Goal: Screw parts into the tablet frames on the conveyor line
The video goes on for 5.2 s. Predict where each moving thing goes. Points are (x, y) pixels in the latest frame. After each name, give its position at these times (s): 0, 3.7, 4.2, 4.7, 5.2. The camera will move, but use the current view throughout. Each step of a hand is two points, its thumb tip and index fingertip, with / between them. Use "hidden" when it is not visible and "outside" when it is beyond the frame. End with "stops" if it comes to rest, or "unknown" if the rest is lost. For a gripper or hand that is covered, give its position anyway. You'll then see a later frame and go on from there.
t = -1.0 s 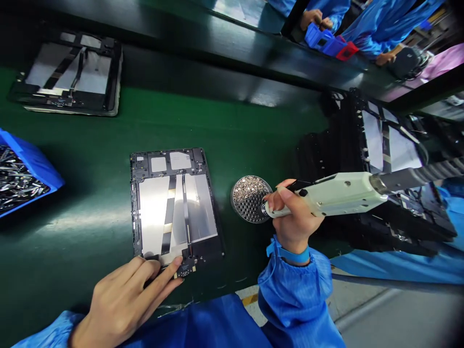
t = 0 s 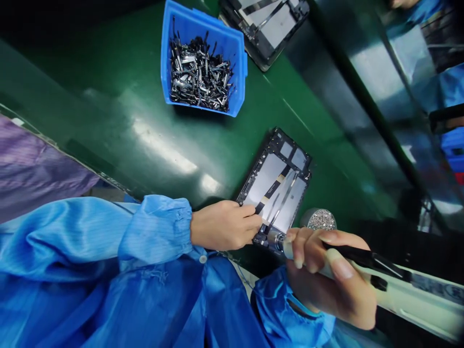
white electric screwdriver: (399, 298) outside outside outside outside
left hand: (258, 239)/(250, 229) (283, 143)/(277, 142) (280, 138)/(270, 133) unknown
right hand: (336, 265)/(331, 243) (426, 268)/(423, 260) (412, 254)/(410, 246) (402, 241)/(394, 236) (408, 248)/(403, 240)

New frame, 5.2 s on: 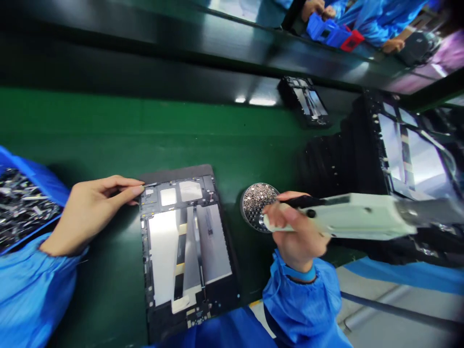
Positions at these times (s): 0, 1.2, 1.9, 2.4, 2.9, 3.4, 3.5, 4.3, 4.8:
white electric screwdriver: (352, 217) (56, 158) (61, 166) hidden hidden hidden hidden hidden (69, 164)
left hand: (144, 189)/(142, 188) (140, 195)/(149, 194) (132, 201)/(140, 190) (144, 209)/(149, 209) (141, 210)/(150, 210) (140, 211)/(148, 210) (139, 210)/(149, 210) (145, 213)/(148, 205) (154, 217)/(148, 189)
right hand: (292, 210)/(288, 202) (55, 177)/(64, 172) (52, 180)/(69, 171) (34, 197)/(40, 190) (41, 195)/(44, 189) (43, 197)/(48, 190) (42, 199)/(48, 189) (39, 199)/(53, 189) (58, 180)/(75, 172)

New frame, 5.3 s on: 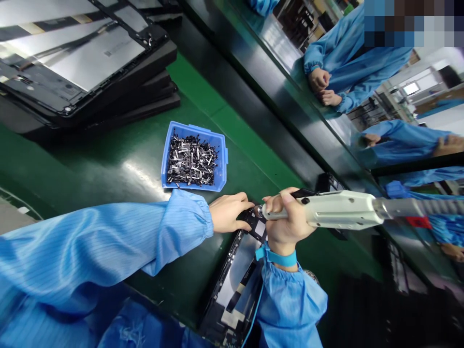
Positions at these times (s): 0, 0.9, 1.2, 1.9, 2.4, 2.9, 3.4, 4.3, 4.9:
white electric screwdriver: (334, 210) outside outside outside outside outside outside outside outside
black tablet frame: (239, 276) (263, 147) (231, 94) stops
black tablet frame: (330, 185) (330, 185) (330, 185) (321, 185) (249, 241) (263, 246) stops
left hand: (251, 230)/(255, 208) (318, 150)/(301, 138) unknown
right hand: (285, 194)/(283, 200) outside/(414, 337) unknown

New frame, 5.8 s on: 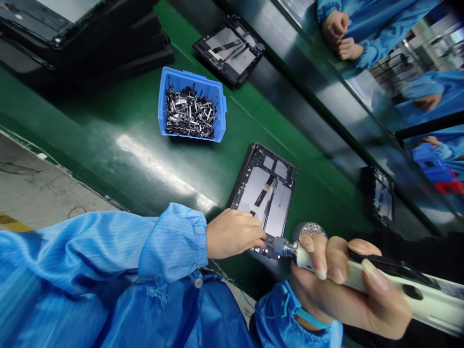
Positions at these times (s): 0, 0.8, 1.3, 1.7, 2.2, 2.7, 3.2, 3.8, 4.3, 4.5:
white electric screwdriver: (420, 298) (389, 284) (395, 284) (377, 285) (350, 276) (352, 280) (362, 291) (346, 284) (390, 312) (403, 320)
left hand: (268, 246)/(259, 240) (269, 250)/(258, 243) (270, 251)/(256, 241) (245, 249)/(243, 236) (245, 243)/(240, 238) (245, 243)/(239, 238) (242, 245)/(242, 231) (240, 250)/(236, 234) (248, 245)/(238, 239) (250, 251)/(240, 239)
right hand: (371, 277)/(358, 252) (376, 276)/(361, 252) (378, 278)/(365, 254) (331, 266)/(322, 245) (309, 261)/(303, 245) (311, 262)/(304, 242) (324, 273)/(314, 250) (302, 265)/(294, 243) (337, 286)/(329, 258) (349, 296)/(336, 268)

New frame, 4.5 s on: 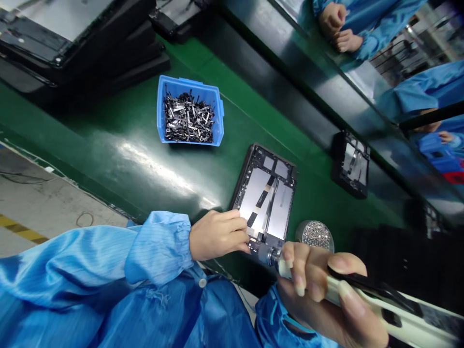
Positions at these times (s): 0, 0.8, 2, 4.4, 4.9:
white electric screwdriver: (402, 321) (391, 313) (348, 286) hidden hidden
small metal bracket: hidden hidden hidden (204, 104) (267, 153)
left hand: (254, 253)/(243, 241) (258, 254)/(248, 245) (249, 245)/(247, 240) (208, 112)/(204, 111) (264, 153)/(263, 152)
right hand: (351, 297)/(337, 270) (359, 303)/(345, 273) (301, 260)/(298, 247) unknown

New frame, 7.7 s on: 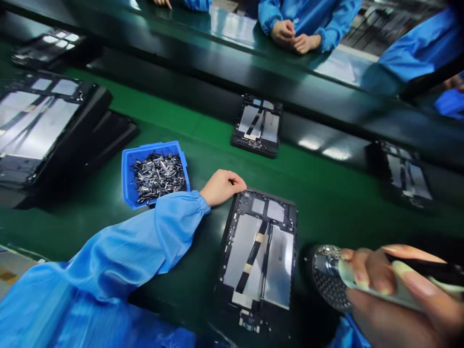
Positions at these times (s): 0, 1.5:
white electric screwdriver: (420, 295) (286, 167)
right hand: (399, 272)/(385, 253) (246, 167)/(248, 174)

